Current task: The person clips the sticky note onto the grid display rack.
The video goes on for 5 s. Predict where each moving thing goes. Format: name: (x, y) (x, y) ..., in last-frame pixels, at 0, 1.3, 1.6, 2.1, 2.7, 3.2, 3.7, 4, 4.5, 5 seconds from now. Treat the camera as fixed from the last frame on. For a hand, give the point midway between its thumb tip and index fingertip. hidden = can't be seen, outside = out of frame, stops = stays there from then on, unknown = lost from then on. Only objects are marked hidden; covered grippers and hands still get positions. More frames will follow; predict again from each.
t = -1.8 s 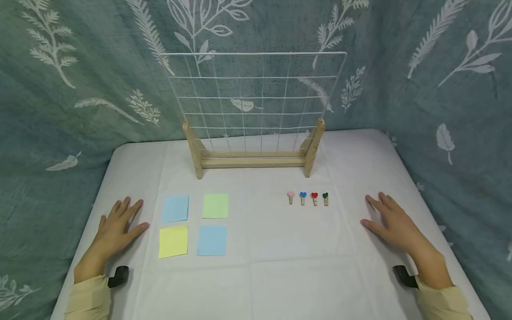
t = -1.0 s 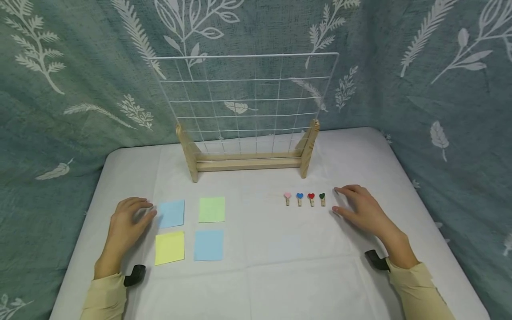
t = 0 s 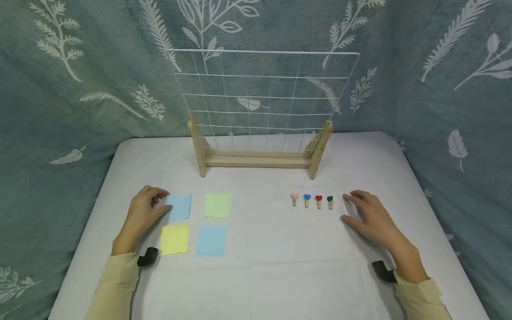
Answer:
blue sticky note: (178, 206) (189, 194) (192, 189) (203, 179) (212, 175) (217, 168) (222, 159) (225, 156) (225, 152) (224, 150)
left hand: (177, 200) (185, 182) (188, 178) (199, 170) (207, 164) (213, 159) (217, 151) (220, 148) (219, 144) (219, 143)

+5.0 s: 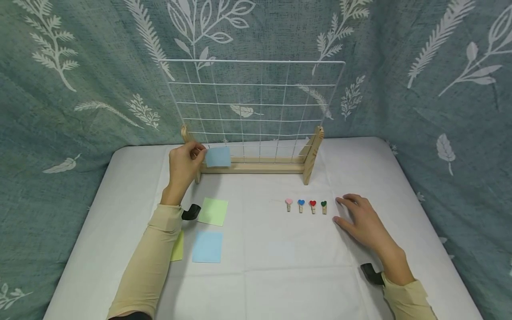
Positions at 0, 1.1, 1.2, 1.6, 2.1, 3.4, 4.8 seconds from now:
green heart clothespin: (324, 206) (324, 206) (324, 206) (323, 206) (323, 206) (298, 207) (254, 170)
right hand: (339, 207) (328, 202) (327, 202) (326, 204) (326, 204) (303, 204) (260, 169)

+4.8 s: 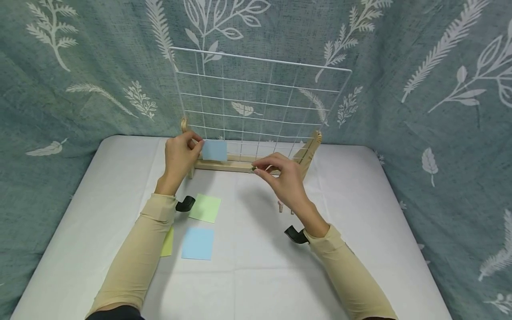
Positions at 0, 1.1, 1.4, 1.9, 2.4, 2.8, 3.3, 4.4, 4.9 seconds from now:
green heart clothespin: (254, 168) (230, 151) (225, 148) (221, 143) (220, 141) (220, 140) (219, 140) stops
right hand: (261, 167) (238, 150) (233, 146) (229, 142) (228, 141) (227, 140) (226, 140) (222, 140) (221, 139)

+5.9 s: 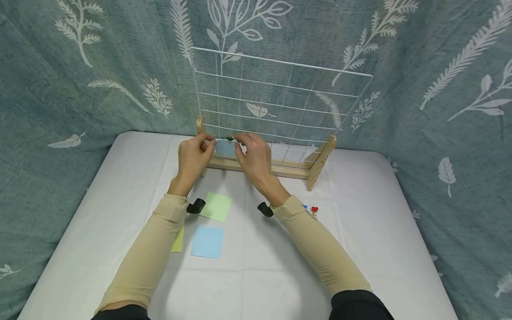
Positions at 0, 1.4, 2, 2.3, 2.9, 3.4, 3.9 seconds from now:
left hand: (222, 141) (218, 153) (217, 161) (214, 166) (213, 176) (210, 181) (210, 189)
right hand: (242, 141) (268, 165) (284, 174) (295, 179) (311, 186) (324, 192) (336, 199)

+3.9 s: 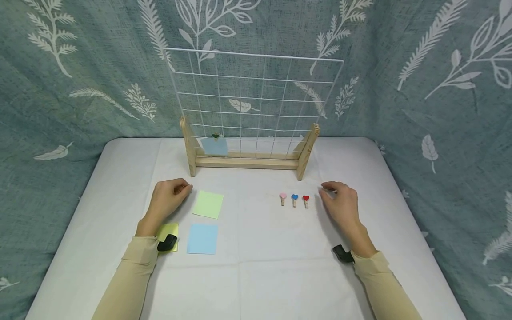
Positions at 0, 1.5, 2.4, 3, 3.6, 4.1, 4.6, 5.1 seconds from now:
green sticky note: (208, 204) (208, 204) (210, 206) (213, 201) (224, 188) (230, 177) (238, 168) (243, 159)
left hand: (199, 187) (211, 193) (210, 190) (212, 186) (222, 176) (228, 169) (235, 160) (239, 153)
right hand: (325, 187) (329, 194) (325, 193) (317, 193) stops

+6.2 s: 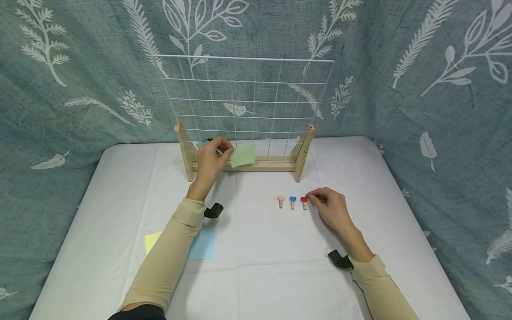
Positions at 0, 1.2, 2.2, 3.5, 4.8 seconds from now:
red heart clothespin: (304, 202) (304, 201) (307, 198) (282, 175) (260, 151)
right hand: (313, 194) (308, 198) (309, 195) (287, 171) (266, 148)

